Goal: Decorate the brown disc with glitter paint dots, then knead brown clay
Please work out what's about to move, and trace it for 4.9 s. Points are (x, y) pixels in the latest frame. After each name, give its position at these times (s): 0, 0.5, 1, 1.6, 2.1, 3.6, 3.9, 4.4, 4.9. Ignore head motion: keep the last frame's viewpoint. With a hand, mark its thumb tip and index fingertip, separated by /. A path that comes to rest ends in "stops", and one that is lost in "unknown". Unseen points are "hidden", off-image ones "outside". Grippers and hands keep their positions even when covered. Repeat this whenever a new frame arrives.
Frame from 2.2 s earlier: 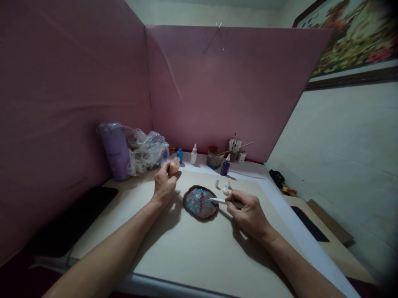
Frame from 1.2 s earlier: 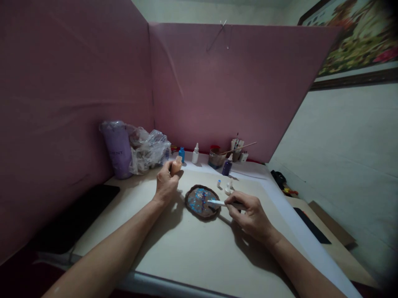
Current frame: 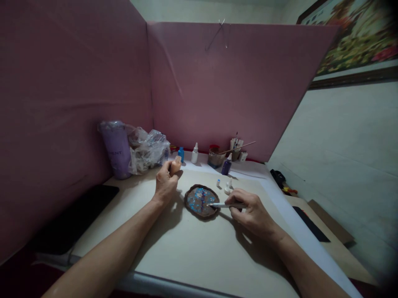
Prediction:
right hand: (236, 208)/(229, 208) (236, 208)/(230, 207) (235, 207)/(230, 207) (235, 208)/(229, 208) (233, 208)/(227, 210) (228, 205)/(226, 210) (228, 205)/(225, 209) (226, 201)/(224, 207) (228, 199)/(227, 205)

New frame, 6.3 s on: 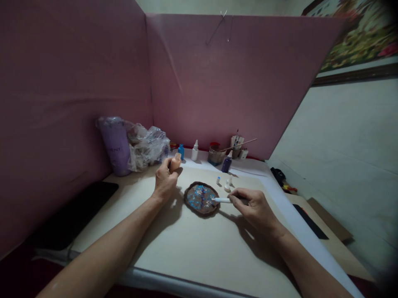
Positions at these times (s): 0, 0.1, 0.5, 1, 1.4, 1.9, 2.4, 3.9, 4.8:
white pen: (227, 200) (225, 200) (221, 201) stops
right hand: (231, 197)/(229, 203) (229, 197)/(227, 201) (226, 201)/(222, 202) (225, 201)/(222, 202) (232, 206)/(221, 202) (225, 201)/(221, 204) (225, 201)/(222, 203) (227, 203)/(220, 203) (226, 199)/(220, 201)

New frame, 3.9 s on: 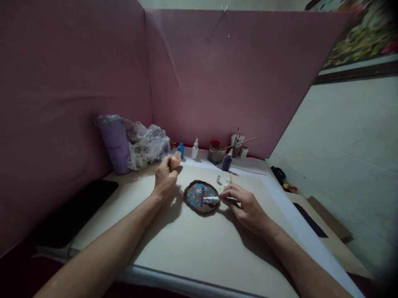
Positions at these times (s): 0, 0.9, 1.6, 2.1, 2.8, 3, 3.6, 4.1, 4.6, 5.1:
white pen: (219, 199) (220, 199) (222, 200) (225, 193) (223, 198) (222, 200) (221, 201) (221, 201) (221, 197) (228, 172)
right hand: (227, 201)/(220, 201) (226, 197)/(220, 200) (228, 199)/(222, 201) (230, 193)/(225, 193) (226, 197)/(223, 198) (226, 198)/(223, 201) (227, 200)/(221, 201) (227, 200)/(221, 201) (226, 198)/(221, 199) (228, 176)/(227, 172)

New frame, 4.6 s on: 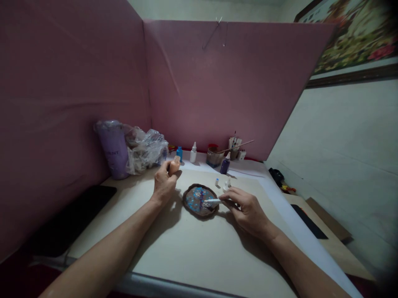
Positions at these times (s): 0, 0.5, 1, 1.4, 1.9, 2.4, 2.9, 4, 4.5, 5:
white pen: (220, 200) (226, 176) (220, 166) (249, 152) (234, 170) (230, 177) (226, 156) (199, 155) (198, 161) (194, 163)
orange glitter paint bottle: (174, 166) (175, 168) (178, 168) (171, 168) (170, 168) (171, 168) (182, 171) (185, 172) (186, 175) (182, 176)
white nozzle cap: (225, 187) (225, 187) (225, 187) (225, 187) (225, 187) (226, 187) (205, 162) (184, 165) (187, 171) (185, 172)
left hand: (179, 171)/(177, 166) (181, 173)/(179, 167) (183, 175)/(182, 169) (179, 173)/(174, 170) (178, 172)/(174, 168) (178, 173)/(174, 169) (187, 178)/(187, 169) (188, 179)/(188, 173) (187, 182)/(190, 177) (184, 182)/(187, 174)
right hand: (225, 201)/(219, 203) (226, 179)/(225, 175) (220, 169)/(222, 167) (249, 157)/(248, 153) (230, 173)/(231, 177) (226, 183)/(230, 186) (209, 159)/(213, 162) (191, 162)/(195, 163) (192, 162)/(198, 167) (189, 163)/(193, 170)

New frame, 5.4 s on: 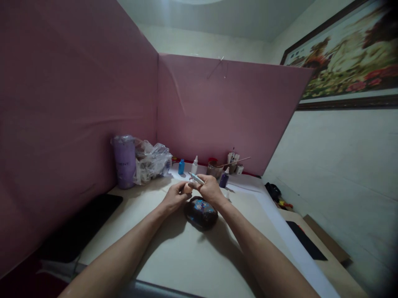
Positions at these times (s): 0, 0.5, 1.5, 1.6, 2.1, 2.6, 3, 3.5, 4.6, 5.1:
white pen: (198, 180) (208, 176) (230, 192) (231, 192) (236, 190) (240, 188) (241, 189) (243, 191) (234, 190) (239, 189)
orange glitter paint bottle: (187, 189) (184, 183) (165, 179) stops
blue glitter paint bottle: (182, 167) (182, 167) (182, 167) (182, 167) (182, 167) (182, 162) (191, 160) (209, 187) (210, 196) (214, 197)
white nozzle cap: (189, 180) (188, 175) (166, 171) stops
white nozzle cap: (228, 197) hidden hidden hidden (231, 186) (233, 183) (232, 183) (227, 185) (221, 192) (225, 193)
left hand: (192, 195)/(195, 187) (188, 190)/(188, 185) (171, 183)/(167, 178) (172, 182)/(166, 176) (190, 166)/(189, 161) (186, 163)/(181, 162) (196, 163)/(192, 160) (210, 194)/(212, 182) (211, 202)/(216, 192) (216, 204)/(221, 196)
right hand: (190, 182)/(192, 186) (200, 175)/(200, 174) (228, 195)/(228, 196) (228, 194)/(228, 196) (232, 188)/(232, 189) (235, 185)/(234, 187) (236, 183)/(232, 184) (232, 184)/(228, 184) (224, 187)/(225, 191) (228, 186)/(229, 191)

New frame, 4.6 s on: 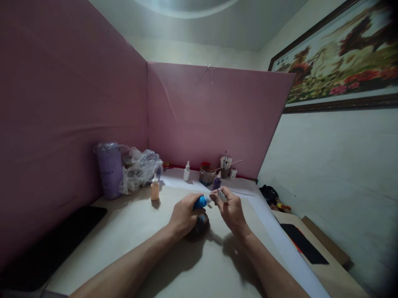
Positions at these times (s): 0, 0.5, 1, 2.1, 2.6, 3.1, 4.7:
white pen: (223, 196) (227, 194) (228, 197) (228, 194) (226, 194) (226, 195) (235, 184)
blue glitter paint bottle: (200, 203) (202, 204) (204, 205) (203, 205) (203, 204) (201, 203) (175, 184)
white nozzle cap: (208, 199) (212, 199) (215, 199) (211, 199) (211, 199) (209, 199) (174, 176)
left hand: (201, 210)/(206, 198) (205, 211)/(210, 202) (208, 213)/(211, 204) (207, 212)/(209, 205) (207, 212)/(210, 202) (203, 210)/(206, 199) (174, 188)/(174, 184)
right hand: (212, 193)/(214, 198) (216, 192)/(218, 198) (218, 193)/(219, 197) (213, 194)/(215, 194) (213, 193)/(217, 197) (213, 191)/(215, 199) (228, 184)/(227, 188)

